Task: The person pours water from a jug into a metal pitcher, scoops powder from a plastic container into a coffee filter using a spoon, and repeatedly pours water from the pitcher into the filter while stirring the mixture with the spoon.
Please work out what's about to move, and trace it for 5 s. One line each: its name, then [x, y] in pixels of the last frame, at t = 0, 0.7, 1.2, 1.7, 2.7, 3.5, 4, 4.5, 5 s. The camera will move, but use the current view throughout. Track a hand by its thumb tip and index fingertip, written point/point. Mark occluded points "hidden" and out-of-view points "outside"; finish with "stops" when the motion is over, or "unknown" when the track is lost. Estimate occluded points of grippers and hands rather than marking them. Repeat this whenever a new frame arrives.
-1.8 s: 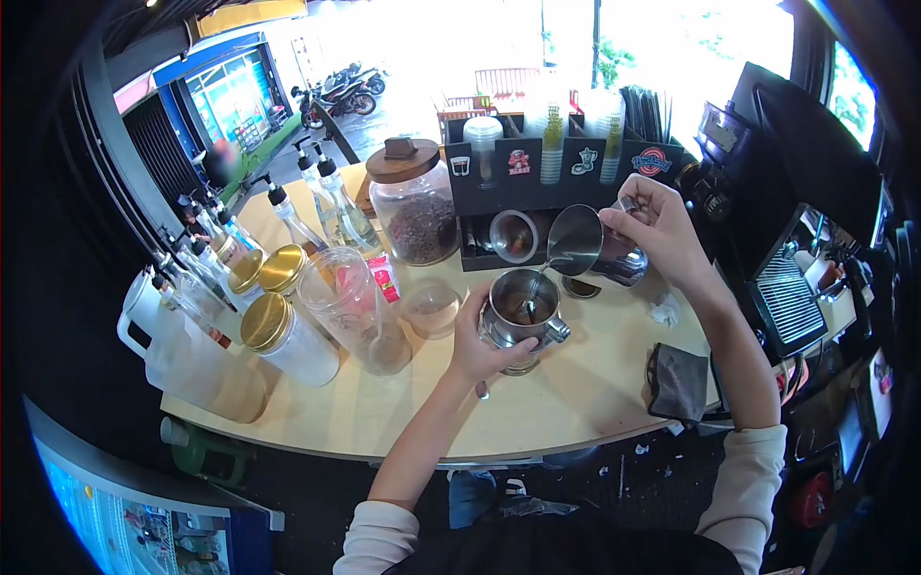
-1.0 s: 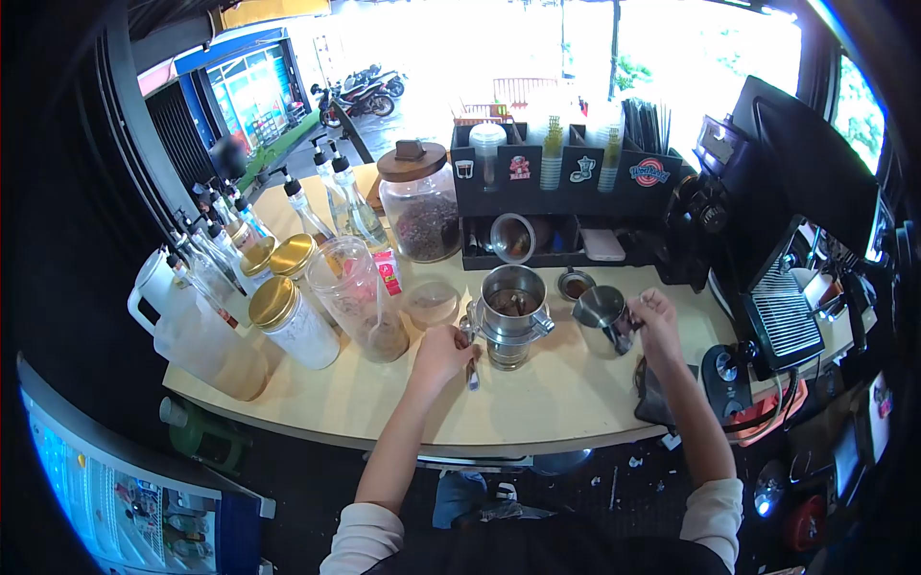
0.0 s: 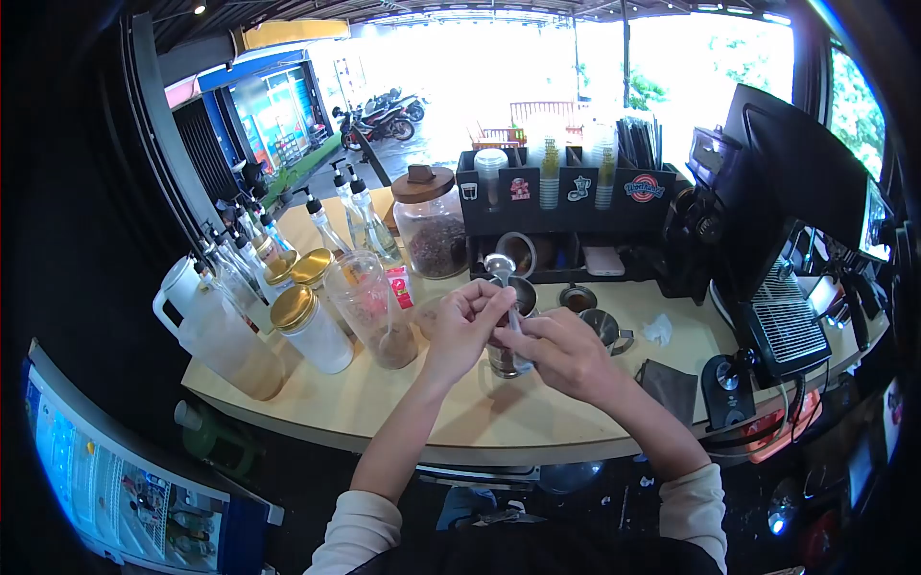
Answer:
metal spoon: [509, 305] [525, 301] [514, 295] [517, 300] [520, 303] [506, 297] [507, 300] [524, 310] [533, 299]
left hand: [509, 290]/[508, 303] [522, 340]/[501, 289] [520, 342]/[499, 291] [521, 339]/[501, 291] [515, 341]/[496, 292] [516, 341]/[495, 292] [513, 340]/[495, 288] [525, 328]/[491, 285] [511, 334]/[497, 273]
right hand: [527, 357]/[499, 333] [530, 300]/[524, 290] [527, 303]/[527, 291] [522, 304]/[522, 291] [521, 304]/[519, 294] [509, 296]/[510, 289] [511, 308]/[504, 296] [528, 314]/[518, 304] [527, 309]/[520, 300]

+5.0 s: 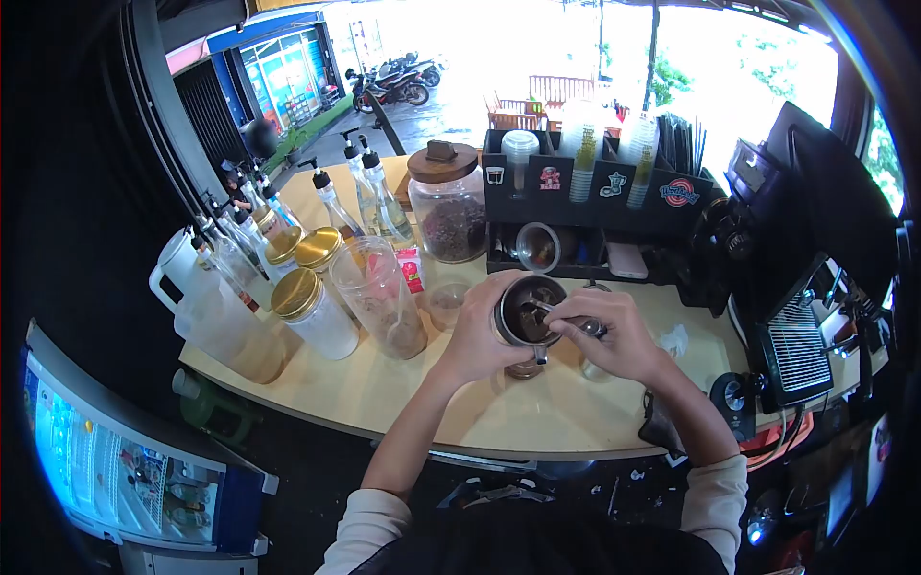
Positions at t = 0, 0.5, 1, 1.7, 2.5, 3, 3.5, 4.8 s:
metal spoon: [566, 316] [565, 311] [571, 322] [565, 302] [565, 283] [563, 293] [562, 321] [554, 292]
left hand: [535, 347]/[526, 279] [527, 343]/[522, 273] [525, 340]/[521, 270] [521, 345]/[533, 273] [531, 341]/[530, 279] [526, 341]/[531, 278] [534, 337]/[519, 271] [520, 330]/[537, 264]
right hand: [559, 329]/[552, 318] [564, 314]/[553, 309] [565, 325]/[563, 314] [560, 314]/[554, 308] [554, 286]/[566, 285] [563, 285]/[554, 296] [558, 327]/[554, 317] [552, 303]/[545, 300]

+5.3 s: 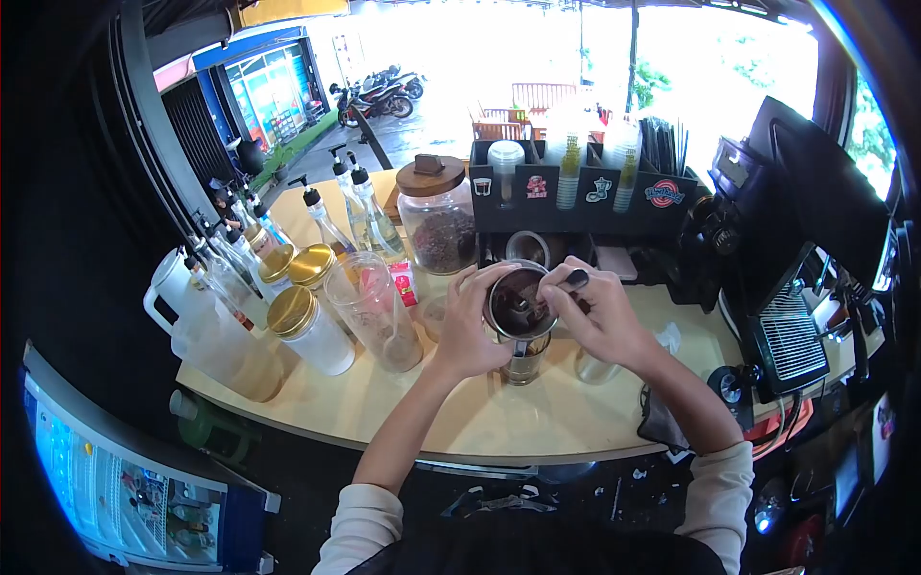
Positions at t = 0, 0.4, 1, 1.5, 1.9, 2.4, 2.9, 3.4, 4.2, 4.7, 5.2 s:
metal drip coffee filter: [521, 303] [523, 305] [523, 309] [527, 313] [524, 311] [516, 305] [522, 307] [520, 307] [527, 315] [524, 323] [524, 329]
metal spoon: [554, 290] [560, 291] [563, 287] [550, 280] [542, 287] [548, 292] [549, 300] [533, 289] [564, 289] [547, 296] [529, 306]
left hand: [518, 332]/[512, 269] [524, 336]/[507, 272] [515, 337]/[516, 273] [518, 343]/[522, 279] [520, 343]/[516, 276] [539, 333]/[499, 276] [530, 337]/[513, 273] [518, 337]/[515, 271] [539, 350]/[519, 284] [523, 356]/[512, 288] [525, 321]/[523, 301]
right hand: [548, 295]/[544, 293] [552, 295]/[549, 294] [557, 295]/[553, 291] [543, 299]/[544, 294] [535, 298]/[535, 300] [539, 300]/[532, 296] [544, 307]/[540, 308] [534, 307]/[536, 310] [564, 283]/[562, 294] [543, 295]/[542, 300] [524, 317]/[532, 304]

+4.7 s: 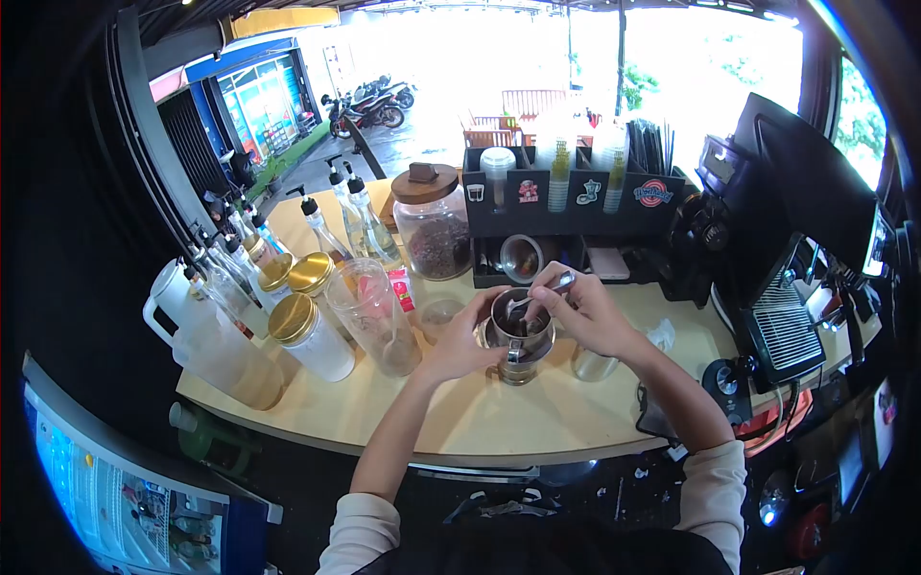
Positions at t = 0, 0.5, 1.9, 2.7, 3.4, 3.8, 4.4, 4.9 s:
small metal pitcher: [596, 359] [596, 359] [607, 293] [557, 265] [559, 273] [564, 272] [559, 263] [594, 285]
metal spoon: [541, 293] [524, 304] [488, 297] [492, 293] [485, 294] [475, 291] [467, 293] [482, 295]
left hand: [520, 354]/[507, 288] [521, 319]/[518, 300] [474, 290]/[478, 286] [484, 288]/[488, 286] [478, 290]/[482, 287] [466, 288]/[468, 284] [457, 290]/[460, 285] [473, 293]/[475, 286]
right hand: [537, 293]/[536, 298] [520, 314]/[526, 301] [639, 267]/[643, 282] [571, 237]/[594, 244] [575, 246]/[600, 250] [581, 246]/[605, 248] [582, 236]/[603, 239] [624, 252]/[640, 261]

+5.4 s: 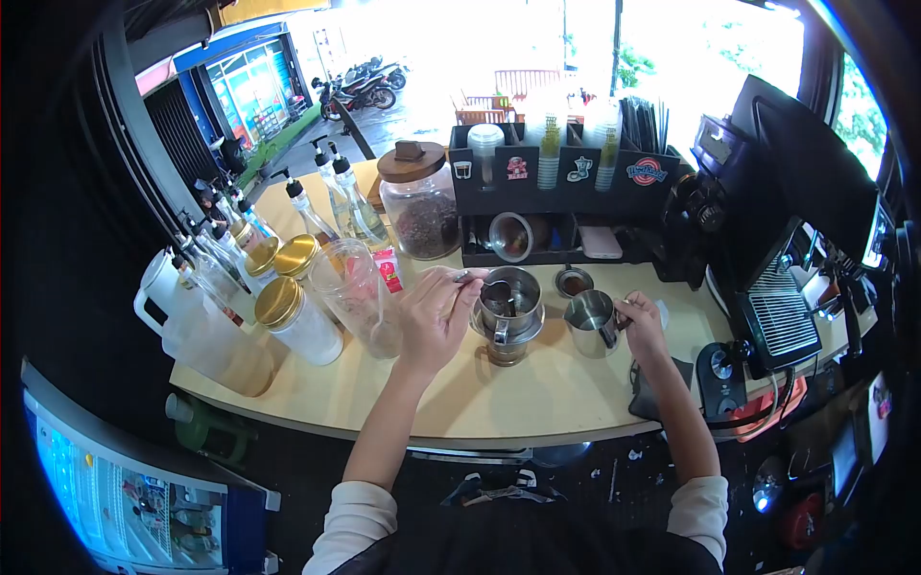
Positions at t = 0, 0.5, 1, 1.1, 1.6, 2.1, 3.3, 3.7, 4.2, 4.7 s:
metal drip coffee filter: [509, 303] [509, 303] [510, 303] [508, 302] [506, 301] [509, 286] [502, 280] [500, 272] [502, 281] [504, 291]
metal spoon: [479, 282] [501, 292] [534, 298] [528, 308] [546, 296] [544, 285] [596, 254] [581, 321] [550, 351] [541, 370]
left hand: [475, 279]/[478, 278] [498, 293]/[504, 279] [510, 321]/[493, 315] [514, 333]/[490, 332] [474, 320]/[482, 329] [471, 310]/[480, 316] [470, 298]/[476, 303] [466, 282]/[473, 293] [469, 290]/[477, 304] [473, 303]/[480, 314]
right hand: [617, 300]/[628, 307] [618, 309]/[620, 308] [548, 309]/[537, 289] [538, 312]/[528, 299] [543, 304]/[536, 292] [543, 295]/[539, 285] [628, 238]/[615, 241] [583, 331]/[580, 323] [561, 372]/[550, 360] [550, 387]/[542, 379]

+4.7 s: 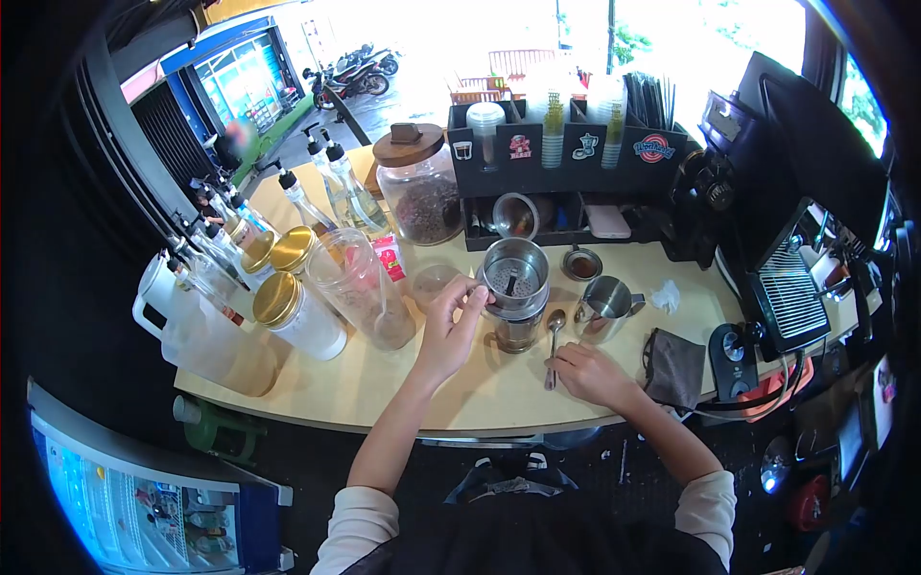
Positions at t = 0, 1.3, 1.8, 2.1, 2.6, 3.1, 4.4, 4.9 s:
metal drip coffee filter: [514, 277] [488, 289] stops
clear plastic powder container: [364, 289] [402, 294] [410, 303] [411, 303] [412, 302] [411, 301] [403, 297] [381, 290]
white plastic spoon: [383, 300] [383, 300] [394, 322] [393, 322] [391, 324] [383, 328] [402, 289] [486, 253]
left hand: [481, 290]/[488, 301] [401, 342]/[363, 282] [400, 352]/[367, 291] [400, 352]/[367, 292] [401, 352]/[367, 292] [402, 351]/[368, 292] [402, 348]/[364, 293] [405, 344]/[373, 295]
right hand: [562, 373]/[554, 365] [378, 279]/[375, 282] [407, 331]/[395, 324] [409, 333]/[397, 328] [406, 333]/[394, 325] [397, 328]/[400, 320] [408, 297]/[408, 286] [508, 260]/[507, 249]

